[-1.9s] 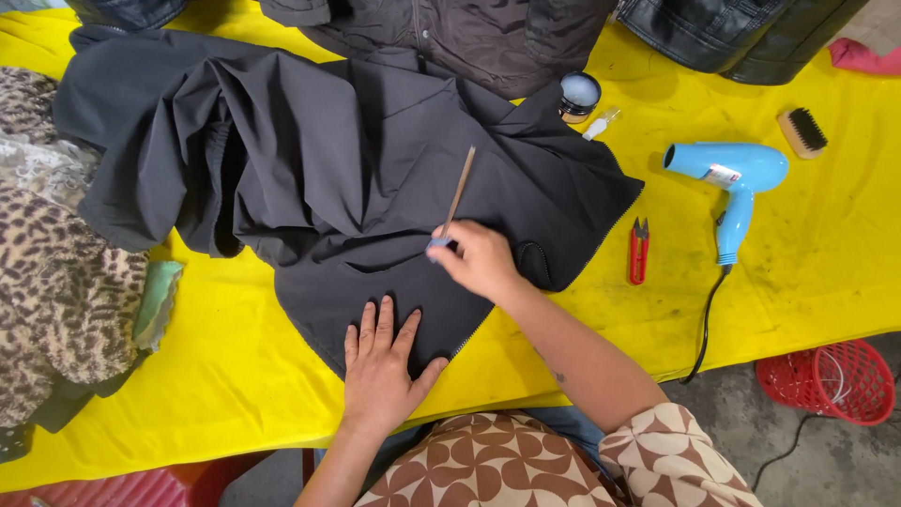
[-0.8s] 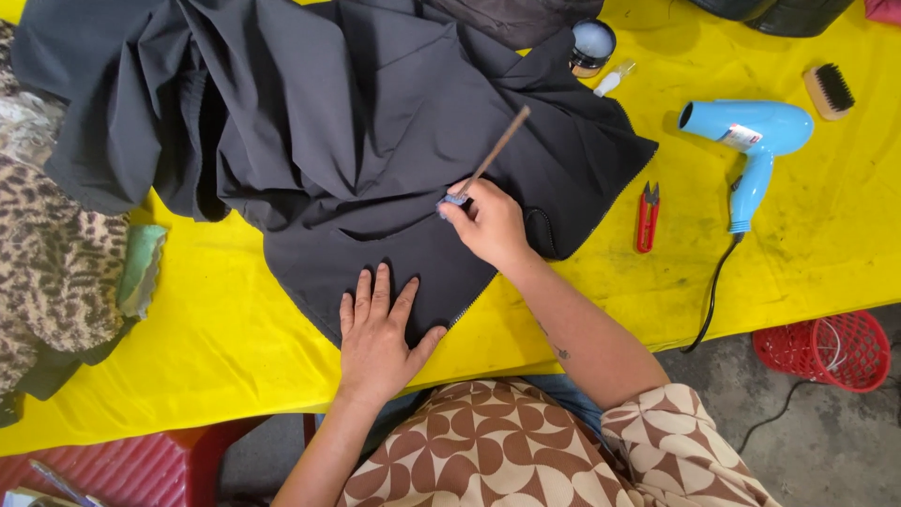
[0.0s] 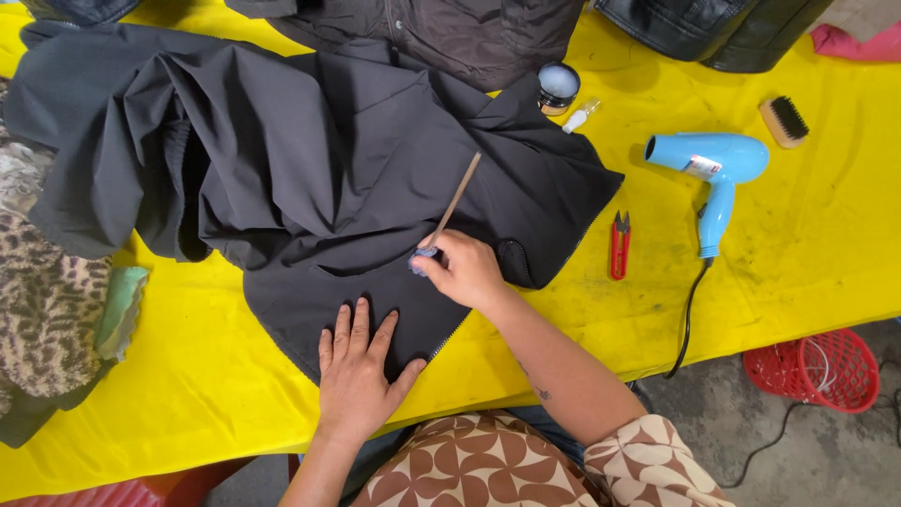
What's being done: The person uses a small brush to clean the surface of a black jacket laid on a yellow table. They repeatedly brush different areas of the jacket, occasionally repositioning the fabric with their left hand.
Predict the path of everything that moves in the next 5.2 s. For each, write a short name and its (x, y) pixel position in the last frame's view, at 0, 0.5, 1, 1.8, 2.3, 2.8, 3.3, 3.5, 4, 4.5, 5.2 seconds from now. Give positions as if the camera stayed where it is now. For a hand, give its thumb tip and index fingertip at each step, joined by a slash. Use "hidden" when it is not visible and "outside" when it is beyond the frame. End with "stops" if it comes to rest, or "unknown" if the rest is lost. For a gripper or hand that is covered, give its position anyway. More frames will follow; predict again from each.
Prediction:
thin wooden-handled brush with blue tip: (445, 220) (445, 219) (452, 218) (494, 194) (495, 200) (467, 243) (429, 337) (476, 263) (445, 287) (430, 284) (416, 335)
left hand: (421, 360)/(394, 313) (421, 360)/(394, 313) (420, 360)/(394, 314) (421, 360)/(393, 313) (421, 362)/(396, 314) (419, 370)/(396, 320) (386, 354)/(390, 322) (397, 382)/(382, 337) (381, 392)/(361, 357) (380, 397)/(357, 368) (380, 397)/(359, 370)
right hand: (417, 262)/(424, 248) (417, 263)/(425, 253) (425, 264)/(432, 252) (455, 223)/(458, 216) (454, 238)/(452, 229) (425, 287)/(426, 272) (401, 374)/(409, 363) (449, 291)/(452, 282) (420, 318)/(427, 312) (406, 316)/(412, 309) (380, 374)/(384, 364)

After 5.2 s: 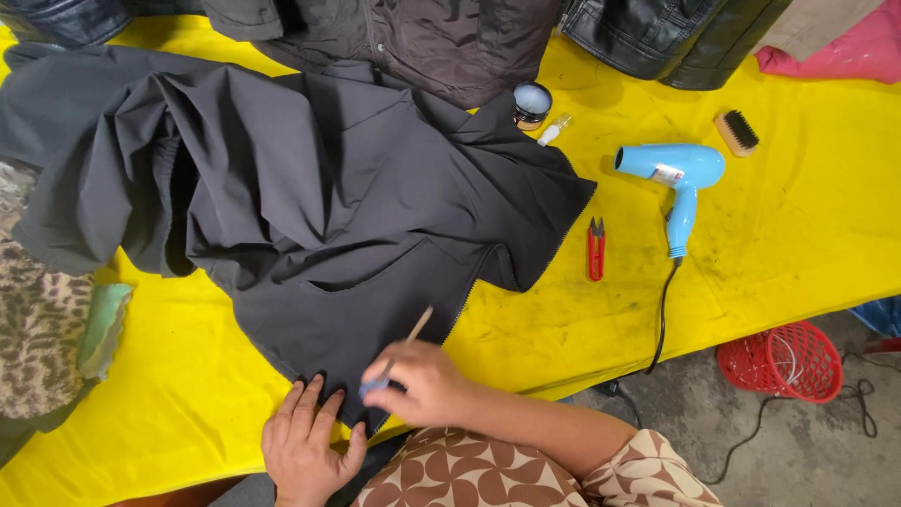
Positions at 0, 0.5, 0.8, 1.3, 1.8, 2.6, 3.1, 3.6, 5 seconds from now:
thin wooden-handled brush with blue tip: (397, 355) (396, 328) (403, 319) (396, 322) (375, 341) (422, 282) (419, 278) (404, 286) (402, 326)
left hand: (362, 421)/(340, 393) (361, 420)/(340, 391) (363, 420)/(342, 390) (358, 415)/(341, 388) (364, 412)/(345, 378) (400, 391)/(374, 346) (401, 393)/(354, 339) (397, 385)/(355, 335) (396, 385)/(357, 334)
right hand: (361, 396)/(365, 386) (369, 377)/(371, 362) (381, 353)/(387, 345) (377, 360)/(382, 353) (354, 378)/(362, 366) (394, 321)/(401, 310) (392, 323)/(398, 311) (381, 330)/(388, 317) (376, 373)/(385, 361)

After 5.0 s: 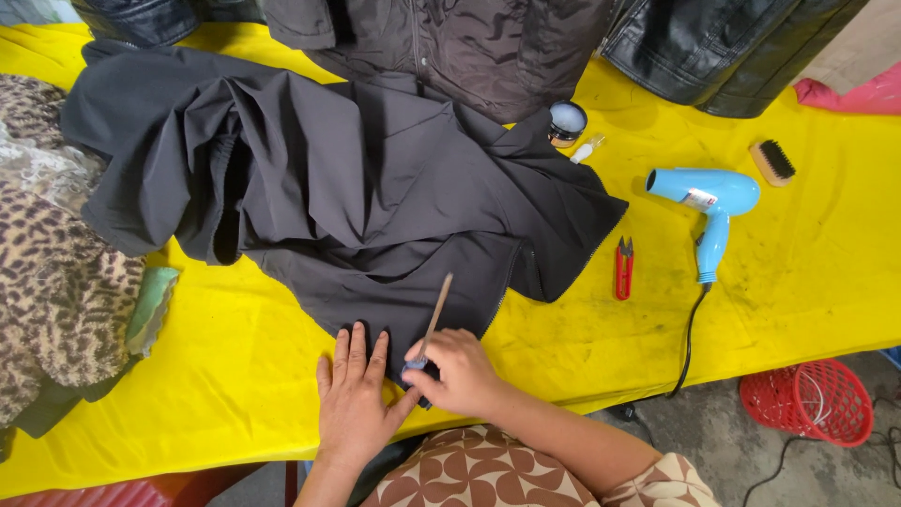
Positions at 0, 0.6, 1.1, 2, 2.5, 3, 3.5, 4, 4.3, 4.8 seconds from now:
thin wooden-handled brush with blue tip: (429, 330) (430, 298) (421, 311) (417, 312) (430, 272) (433, 265) (428, 268) (452, 279) (449, 320) (453, 335)
right hand: (402, 373)/(410, 362) (410, 341)/(415, 332) (401, 358)/(408, 347) (394, 348)/(397, 338) (408, 321)/(412, 307) (412, 313)/(419, 299) (407, 315)/(414, 303) (424, 322)/(431, 309) (417, 359)/(426, 347) (421, 373)/(431, 363)

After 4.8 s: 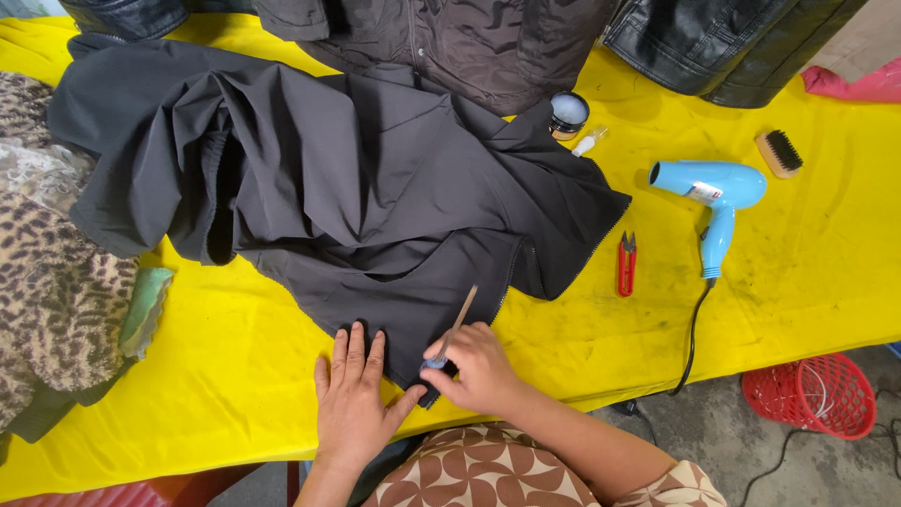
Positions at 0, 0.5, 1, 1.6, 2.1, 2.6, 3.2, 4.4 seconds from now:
thin wooden-handled brush with blue tip: (452, 332) (452, 338) (452, 337) (448, 332) (451, 333) (452, 321) (470, 290) (464, 271)
right hand: (420, 371)/(430, 361) (420, 377)/(428, 366) (416, 377)/(423, 367) (418, 368)/(426, 357) (417, 374)/(425, 362) (419, 361)/(428, 350) (438, 332)/(446, 324) (438, 310)/(442, 301)

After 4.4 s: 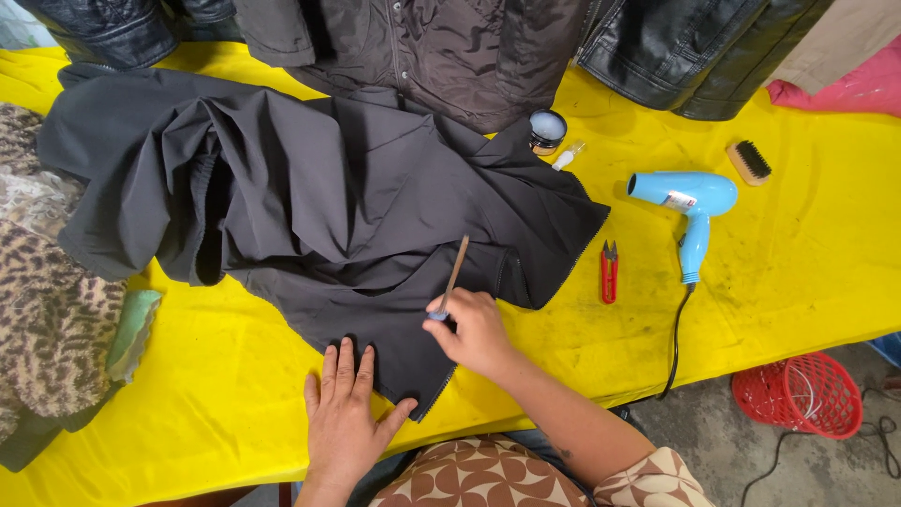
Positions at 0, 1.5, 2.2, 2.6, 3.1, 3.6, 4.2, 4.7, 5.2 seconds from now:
thin wooden-handled brush with blue tip: (450, 283) (440, 283) (420, 307) (454, 274) (447, 292) (452, 305) (415, 359) (419, 363) (419, 380)
right hand: (426, 323)/(430, 314) (409, 336)/(413, 319) (397, 356)/(404, 339) (417, 327)/(421, 312) (416, 343)/(420, 328) (419, 349)/(424, 334) (415, 402)/(417, 396) (417, 409)/(420, 393) (411, 407)/(413, 400)

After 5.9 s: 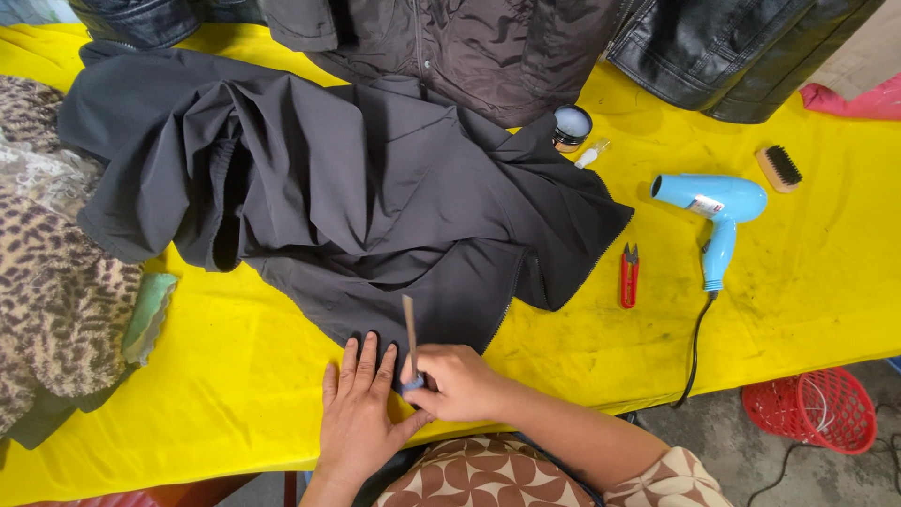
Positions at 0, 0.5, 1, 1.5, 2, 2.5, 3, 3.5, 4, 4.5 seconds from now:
thin wooden-handled brush with blue tip: (412, 348) (414, 336) (409, 338) (411, 346) (413, 351) (408, 357) (399, 362) (493, 279) (607, 95) (585, 99)
left hand: (429, 408)/(391, 347) (432, 410)/(391, 347) (430, 410)/(391, 348) (436, 422)/(391, 346) (433, 417)/(393, 345) (420, 421)/(396, 346) (421, 421)/(395, 345) (440, 417)/(393, 342) (426, 430)/(381, 347) (432, 426)/(387, 342)
right hand: (412, 393)/(412, 385) (418, 395)/(413, 384) (419, 400)/(419, 390) (420, 405)/(420, 394) (418, 410)/(419, 397) (409, 417)/(413, 407) (404, 419)/(407, 407) (446, 324)/(445, 311) (587, 103)/(593, 94) (564, 110)/(570, 105)

